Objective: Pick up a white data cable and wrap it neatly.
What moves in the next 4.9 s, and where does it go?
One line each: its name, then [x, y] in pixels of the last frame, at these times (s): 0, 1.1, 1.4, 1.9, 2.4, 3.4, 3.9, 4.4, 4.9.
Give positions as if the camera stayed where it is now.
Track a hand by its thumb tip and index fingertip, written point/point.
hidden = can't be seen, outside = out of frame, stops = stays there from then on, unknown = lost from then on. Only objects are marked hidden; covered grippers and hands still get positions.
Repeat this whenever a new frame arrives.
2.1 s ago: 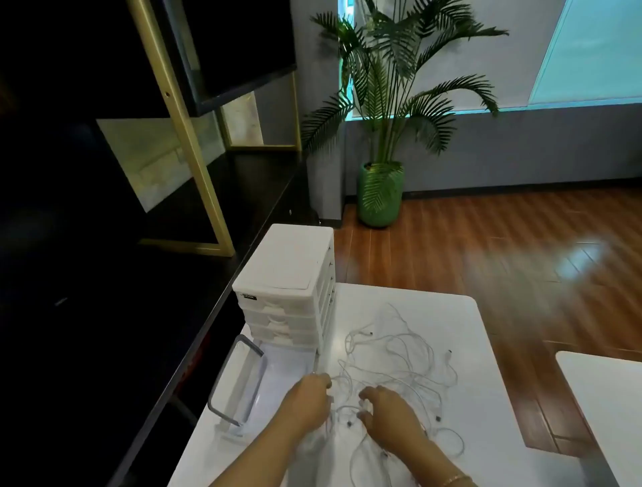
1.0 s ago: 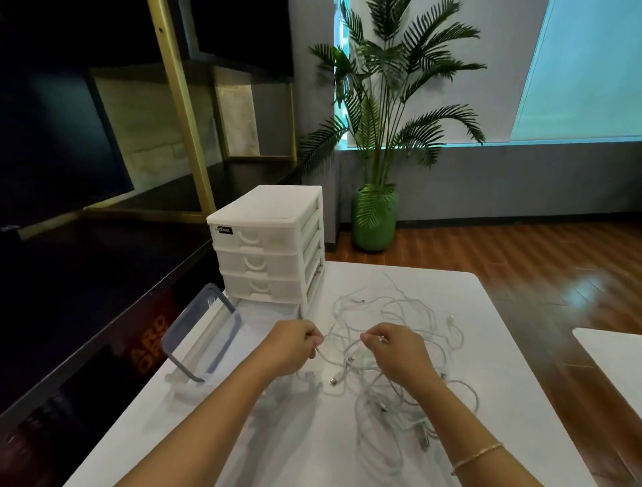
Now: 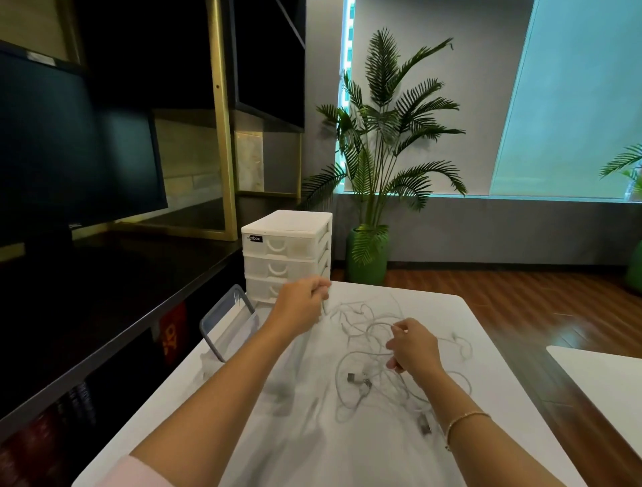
white USB data cable: [346, 313] [359, 286] [365, 255] [383, 309] [382, 322] [372, 325] [369, 338] [388, 332] [388, 342]
left hand: [322, 282]/[328, 276] [346, 298]/[353, 321] [335, 271]/[350, 291] [359, 305]/[375, 312] [381, 312]/[393, 331] [355, 312]/[368, 308] [367, 318]/[373, 307] [387, 326]/[403, 326] [389, 331]/[404, 336]
right hand: [396, 330]/[390, 330] [400, 262]/[390, 257] [406, 231]/[400, 229] [418, 322]/[437, 314] [389, 310]/[383, 307] [379, 333]/[375, 320] [369, 339]/[368, 337] [384, 329]/[384, 333] [392, 320]/[392, 319]

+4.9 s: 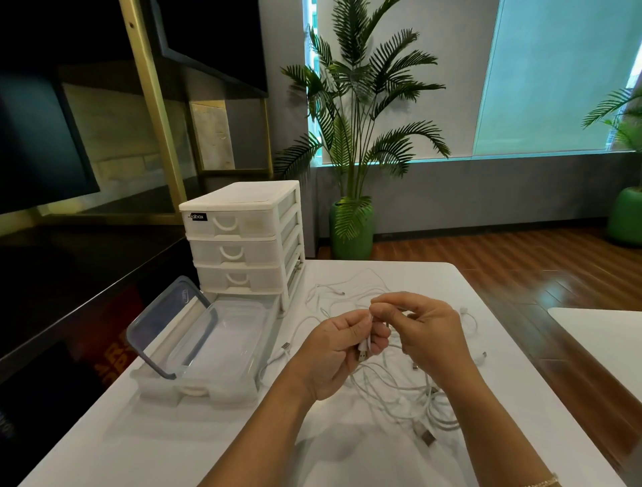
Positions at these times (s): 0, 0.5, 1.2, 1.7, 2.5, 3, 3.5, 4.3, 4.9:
white USB data cable: [368, 333] [371, 328] [368, 324] [357, 306] [339, 321] [362, 316] [365, 333] [334, 307] [349, 319]
left hand: [370, 317]/[389, 322] [374, 321]/[387, 324] [371, 308]/[395, 312] [337, 290]/[361, 285] [336, 289]/[349, 283] [366, 309]/[377, 298] [361, 317]/[389, 331] [315, 287]/[327, 285] [348, 305]/[370, 303]
right hand: [372, 304]/[372, 303] [381, 307]/[372, 305] [381, 303]/[367, 297] [369, 309]/[367, 304] [348, 340]/[358, 354] [357, 334]/[353, 337] [373, 309]/[373, 307] [357, 318]/[348, 303] [349, 329]/[350, 332]

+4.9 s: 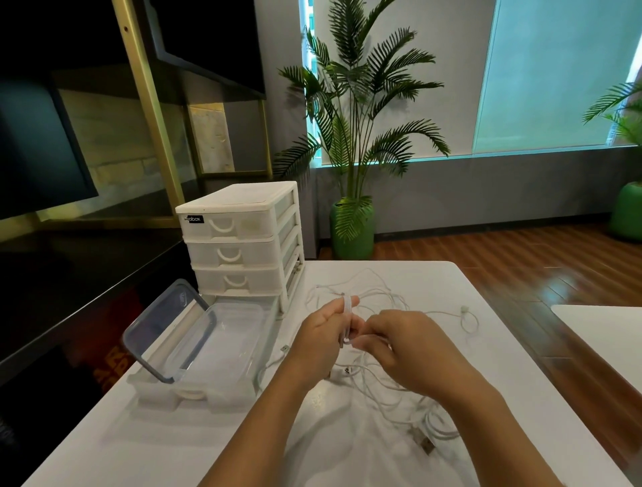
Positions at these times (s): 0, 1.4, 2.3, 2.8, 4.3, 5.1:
white USB data cable: [347, 319] [385, 326] [387, 331] [372, 339] [375, 325] [368, 324]
left hand: [346, 305]/[369, 303] [392, 336]/[393, 320] [374, 317]/[392, 327] [367, 325]/[382, 324] [378, 323]/[377, 304] [362, 307]/[365, 295]
right hand: [347, 329]/[348, 333] [373, 299]/[366, 303] [386, 321]/[384, 308] [371, 333]/[357, 319] [375, 328]/[370, 312] [376, 328]/[365, 322]

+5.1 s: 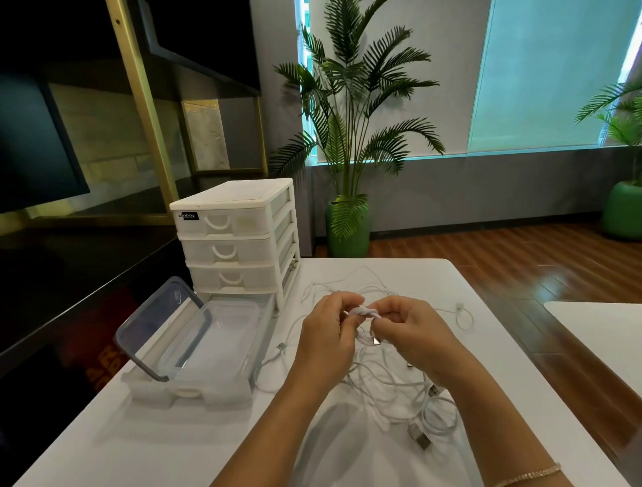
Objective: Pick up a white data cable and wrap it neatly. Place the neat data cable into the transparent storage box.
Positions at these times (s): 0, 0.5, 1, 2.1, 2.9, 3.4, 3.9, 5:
white USB data cable: [364, 320] [360, 317] [372, 309] [377, 308] [334, 294] [241, 297] [238, 305] [231, 330]
left hand: [359, 304]/[361, 291] [360, 297]/[355, 289] [370, 323]/[374, 323] [364, 298]/[373, 298] [329, 288]/[306, 282] [246, 289]/[248, 291] [221, 309]/[224, 316] [225, 297]/[226, 307]
right hand: [372, 325]/[361, 318] [370, 322]/[368, 321] [378, 315]/[377, 312] [366, 327]/[370, 313] [343, 280]/[340, 287] [252, 281]/[261, 284] [274, 280]/[276, 280] [288, 282]/[285, 281]

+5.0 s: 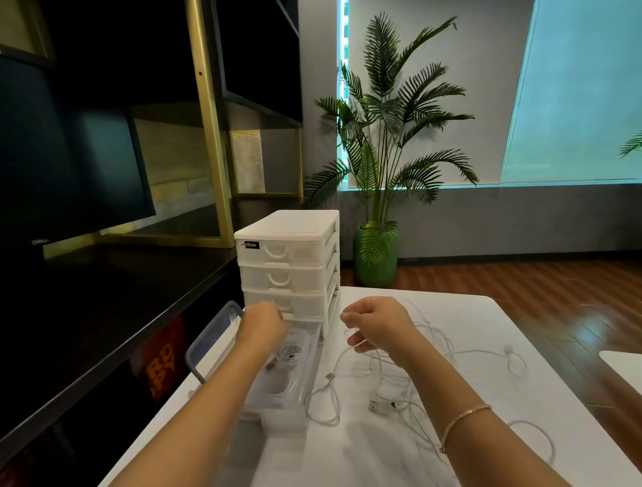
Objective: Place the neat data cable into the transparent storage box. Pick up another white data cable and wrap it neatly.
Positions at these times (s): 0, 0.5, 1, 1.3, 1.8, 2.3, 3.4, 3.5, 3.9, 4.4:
white USB data cable: [329, 384] [376, 363] [368, 371] [391, 365] [403, 320] [387, 280] [384, 260] [392, 256] [367, 206] [358, 212]
tangled bunch of white cables: [419, 387] [419, 387] [419, 387] [419, 387] [419, 387] [419, 387] [419, 387] [440, 398] [420, 392] [413, 399]
left hand: [278, 323]/[279, 333] [363, 342]/[355, 331] [369, 357]/[367, 355] [391, 341]/[392, 337] [396, 290]/[400, 300] [374, 250]/[400, 246] [397, 275]/[405, 279] [407, 266]/[414, 272] [382, 210]/[390, 212] [382, 212]/[396, 216]
right hand: [342, 314]/[339, 313] [416, 342]/[414, 340] [421, 367]/[421, 362] [382, 391]/[385, 380] [412, 301]/[402, 324] [403, 276]/[393, 276] [397, 316]/[408, 293] [390, 319]/[397, 313] [411, 334]/[409, 333] [389, 295]/[383, 301]

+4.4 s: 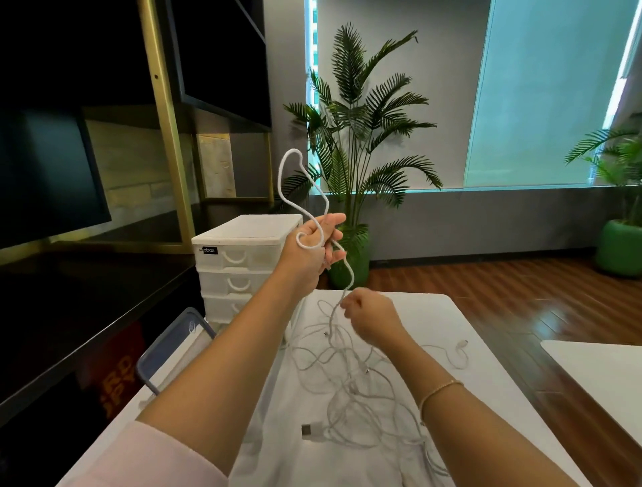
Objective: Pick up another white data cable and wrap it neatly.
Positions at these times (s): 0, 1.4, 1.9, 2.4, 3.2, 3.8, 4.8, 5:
white USB data cable: [311, 216] [380, 254] [368, 261] [346, 209] [375, 275] [371, 279] [399, 328] [396, 333]
tangled bunch of white cables: [363, 394] [373, 390] [362, 394] [357, 390] [380, 398] [362, 365] [404, 387] [404, 387]
left hand: [333, 216]/[346, 219] [351, 287]/[358, 292] [345, 262]/[348, 270] [301, 206]/[320, 207] [338, 279]/[359, 279] [344, 288]/[359, 290] [380, 321]/[388, 331] [349, 329]/[348, 331]
right hand: [345, 296]/[339, 302] [361, 250]/[358, 263] [345, 309]/[342, 322] [357, 321]/[358, 341] [395, 428]/[404, 404] [366, 332]/[359, 327] [380, 299]/[375, 297] [427, 296]/[424, 295]

